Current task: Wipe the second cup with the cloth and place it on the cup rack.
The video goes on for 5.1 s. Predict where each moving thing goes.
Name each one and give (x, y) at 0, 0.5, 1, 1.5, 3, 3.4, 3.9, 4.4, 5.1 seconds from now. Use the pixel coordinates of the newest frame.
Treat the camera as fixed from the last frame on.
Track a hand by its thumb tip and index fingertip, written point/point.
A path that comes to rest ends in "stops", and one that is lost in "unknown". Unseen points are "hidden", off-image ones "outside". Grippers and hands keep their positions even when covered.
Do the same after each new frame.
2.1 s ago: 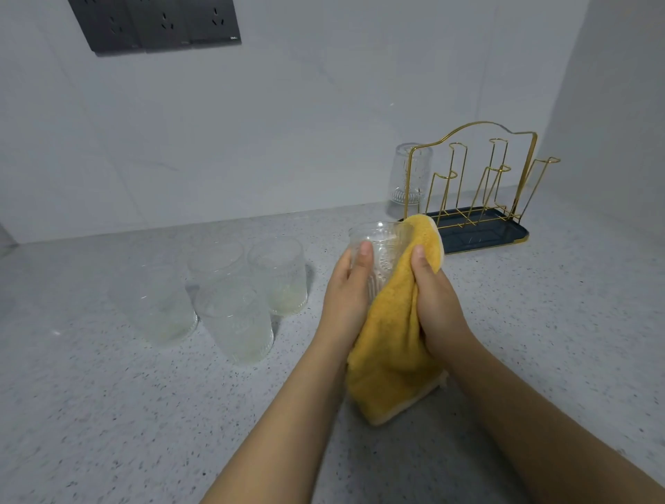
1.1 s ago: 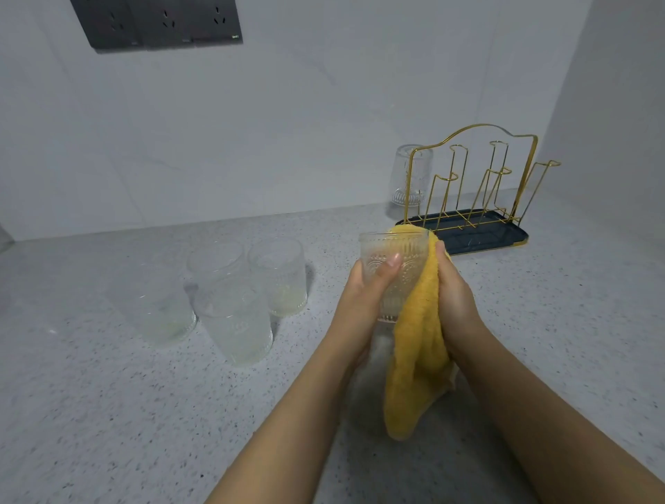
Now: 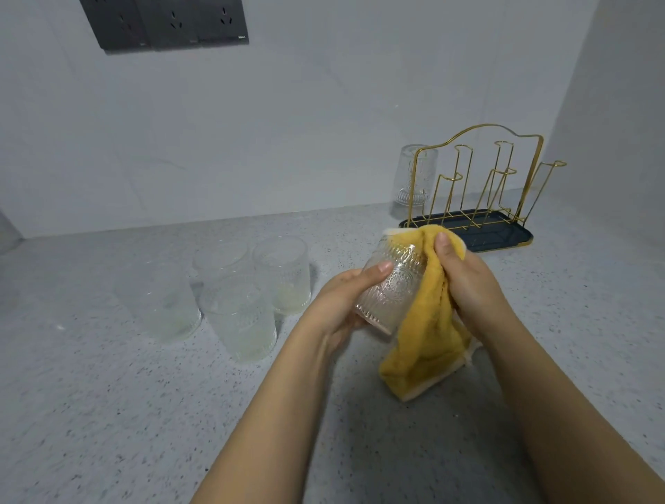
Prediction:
yellow cloth: (428, 320) (430, 344) (423, 347) (428, 352) (426, 358) (422, 361) (414, 376) (429, 356) (423, 355)
clear patterned glass cup: (393, 285) (400, 310) (407, 297) (413, 288) (413, 289) (408, 294) (402, 314) (414, 287) (411, 289)
left hand: (398, 268)/(395, 272) (414, 285)/(411, 295) (389, 262)/(391, 277) (375, 246)/(399, 259) (384, 257)/(398, 264) (374, 239)/(401, 265) (382, 267)/(392, 294) (387, 255)/(398, 257) (381, 250)/(396, 263)
right hand: (440, 227)/(414, 256) (422, 339)/(398, 308) (446, 327)/(389, 296) (440, 323)/(407, 300) (427, 328)/(400, 294) (413, 333)/(392, 296) (391, 353)/(391, 339) (441, 325)/(408, 306) (412, 331)/(395, 295)

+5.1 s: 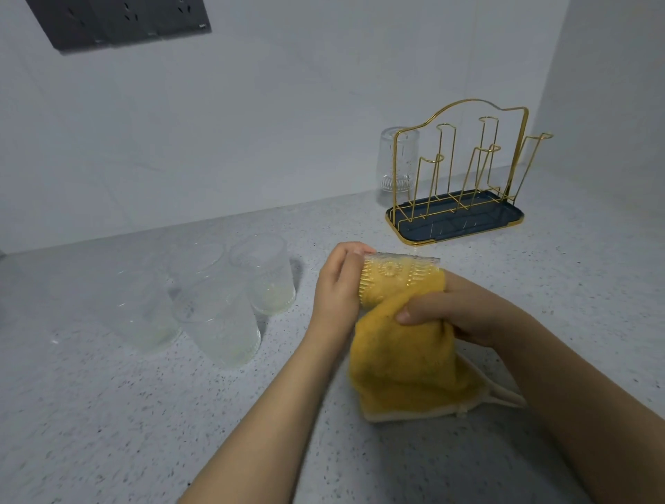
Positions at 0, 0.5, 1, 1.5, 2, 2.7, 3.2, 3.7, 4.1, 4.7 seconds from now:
yellow cloth: (405, 351) (414, 352) (407, 349) (400, 359) (400, 360) (422, 305) (388, 296) (381, 308) (387, 308) (382, 318)
clear patterned glass cup: (393, 281) (391, 279) (394, 280) (387, 296) (389, 295) (373, 286) (336, 247) (342, 249) (348, 251) (343, 247)
left hand: (359, 242)/(376, 255) (373, 257)/(380, 253) (368, 245)/(381, 254) (367, 250)/(382, 285) (370, 248)/(372, 283) (390, 271)/(393, 275) (343, 225)/(338, 231) (352, 227)/(345, 236) (362, 233)/(350, 236) (367, 233)/(339, 231)
right hand: (392, 327)/(375, 289) (416, 310)/(379, 283) (399, 302)/(376, 279) (375, 334)/(366, 305) (380, 334)/(374, 309) (412, 260)/(412, 242) (364, 280)/(365, 259) (378, 268)/(348, 283) (380, 254)/(359, 274) (373, 264)/(356, 278)

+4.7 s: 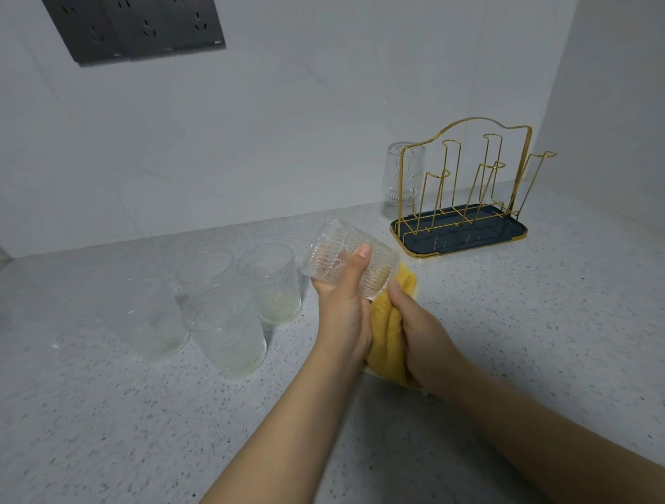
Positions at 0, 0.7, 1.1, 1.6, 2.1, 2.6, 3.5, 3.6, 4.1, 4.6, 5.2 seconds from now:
yellow cloth: (389, 330) (380, 331) (410, 312) (419, 332) (432, 343) (430, 327) (439, 327) (436, 331) (433, 330) (437, 329) (440, 328)
clear patterned glass cup: (350, 259) (341, 250) (366, 258) (391, 304) (404, 306) (412, 276) (417, 274) (415, 275) (412, 277) (415, 285) (417, 283)
left hand: (375, 246)/(346, 242) (368, 245)/(327, 237) (402, 270)/(358, 247) (416, 301)/(403, 279) (415, 289)/(416, 288) (386, 259)/(410, 277) (405, 269)/(399, 266) (412, 275)/(400, 267) (411, 275)/(396, 273) (391, 266)/(419, 289) (405, 270)/(409, 275)
right hand: (381, 276)/(362, 289) (373, 286)/(357, 301) (418, 251)/(399, 259) (412, 253)/(418, 291) (443, 236)/(447, 283) (462, 226)/(453, 268) (479, 220)/(465, 262) (475, 222)/(464, 264) (466, 224)/(454, 262) (466, 225)/(454, 262) (470, 222)/(460, 263)

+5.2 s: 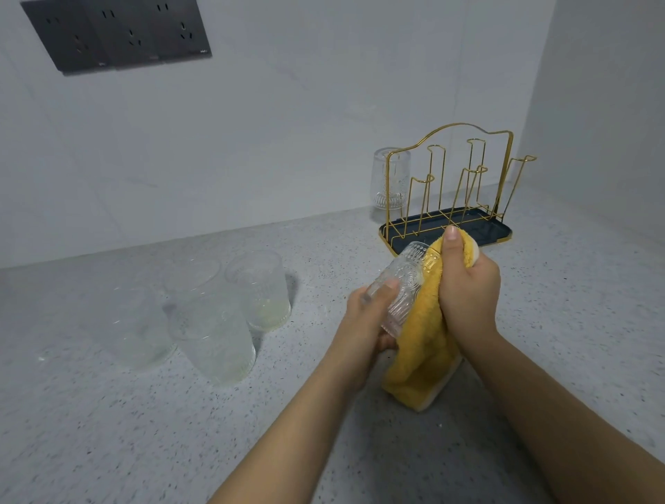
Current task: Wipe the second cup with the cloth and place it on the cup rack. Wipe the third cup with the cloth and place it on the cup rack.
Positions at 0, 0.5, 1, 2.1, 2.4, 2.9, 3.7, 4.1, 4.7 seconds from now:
yellow cloth: (426, 330) (427, 328) (423, 326) (453, 307) (452, 306) (451, 304) (444, 308) (390, 331) (321, 359)
clear patterned glass cup: (403, 287) (402, 284) (396, 285) (391, 194) (407, 156) (423, 193) (427, 204) stops
left hand: (391, 274)/(395, 279) (377, 268)/(407, 278) (370, 271)/(409, 287) (375, 167)/(370, 192) (420, 126)/(376, 124) (459, 167)/(416, 143) (432, 177)/(388, 164) (306, 264)/(289, 243) (249, 327)/(178, 284)
right hand: (452, 226)/(444, 266) (454, 224)/(444, 262) (443, 228)/(438, 264) (491, 222)/(480, 243) (489, 224)/(476, 247) (484, 223)/(472, 242) (471, 226)/(459, 243) (400, 238)/(399, 268) (335, 290)/(328, 325)

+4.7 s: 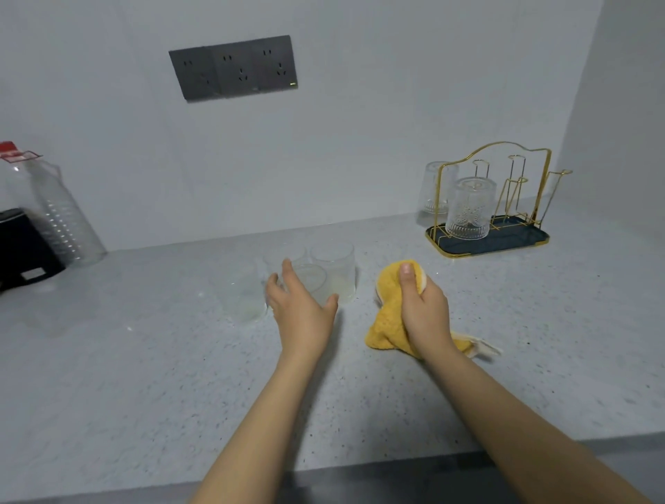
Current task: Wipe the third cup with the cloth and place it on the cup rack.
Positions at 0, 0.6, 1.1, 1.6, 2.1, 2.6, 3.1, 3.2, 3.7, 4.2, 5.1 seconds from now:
yellow cloth: (394, 315) (416, 304) (431, 308) (432, 311) (435, 308) (438, 318) (434, 316) (446, 321) (429, 318) (434, 322) (436, 323)
clear patterned glass cup: (309, 287) (381, 276) (407, 267) (409, 268) (414, 266) (416, 271) (415, 266) (422, 271) (404, 262) (415, 261) (416, 265)
left hand: (334, 292)/(283, 256) (396, 251)/(359, 259) (419, 250)/(413, 255) (413, 250)/(415, 254) (411, 243)/(404, 249) (421, 243)/(420, 256) (431, 249)/(427, 255) (427, 253)/(433, 258) (413, 240)/(415, 251) (405, 242)/(397, 241) (432, 247)/(420, 249)
right hand: (407, 263)/(400, 290) (429, 252)/(405, 270) (432, 257)/(420, 264) (433, 256)/(425, 257) (443, 248)/(429, 261) (443, 249)/(425, 271) (441, 247)/(421, 265) (448, 240)/(425, 262) (427, 262)/(423, 250) (440, 253)/(428, 263) (446, 247)/(424, 262)

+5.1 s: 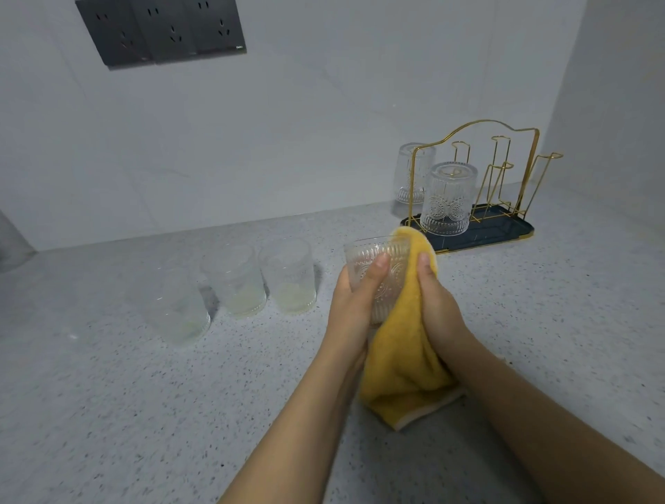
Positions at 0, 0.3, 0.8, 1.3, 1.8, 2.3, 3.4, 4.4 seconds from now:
yellow cloth: (404, 343) (400, 342) (412, 343) (413, 342) (399, 340) (404, 340) (434, 355) (421, 351)
clear patterned glass cup: (377, 276) (374, 270) (386, 276) (387, 278) (369, 270) (377, 267) (384, 316) (393, 291)
left hand: (398, 254)/(387, 252) (362, 246)/(370, 246) (395, 249)/(393, 251) (395, 257)/(393, 254) (394, 255)/(378, 254) (366, 245)/(381, 248) (402, 284)/(406, 294) (381, 254)/(382, 270)
right hand: (416, 251)/(391, 267) (406, 258)/(396, 261) (426, 245)/(398, 267) (426, 245)/(399, 270) (404, 256)/(390, 256) (417, 248)/(403, 257) (402, 321)/(393, 302) (398, 309)/(381, 294)

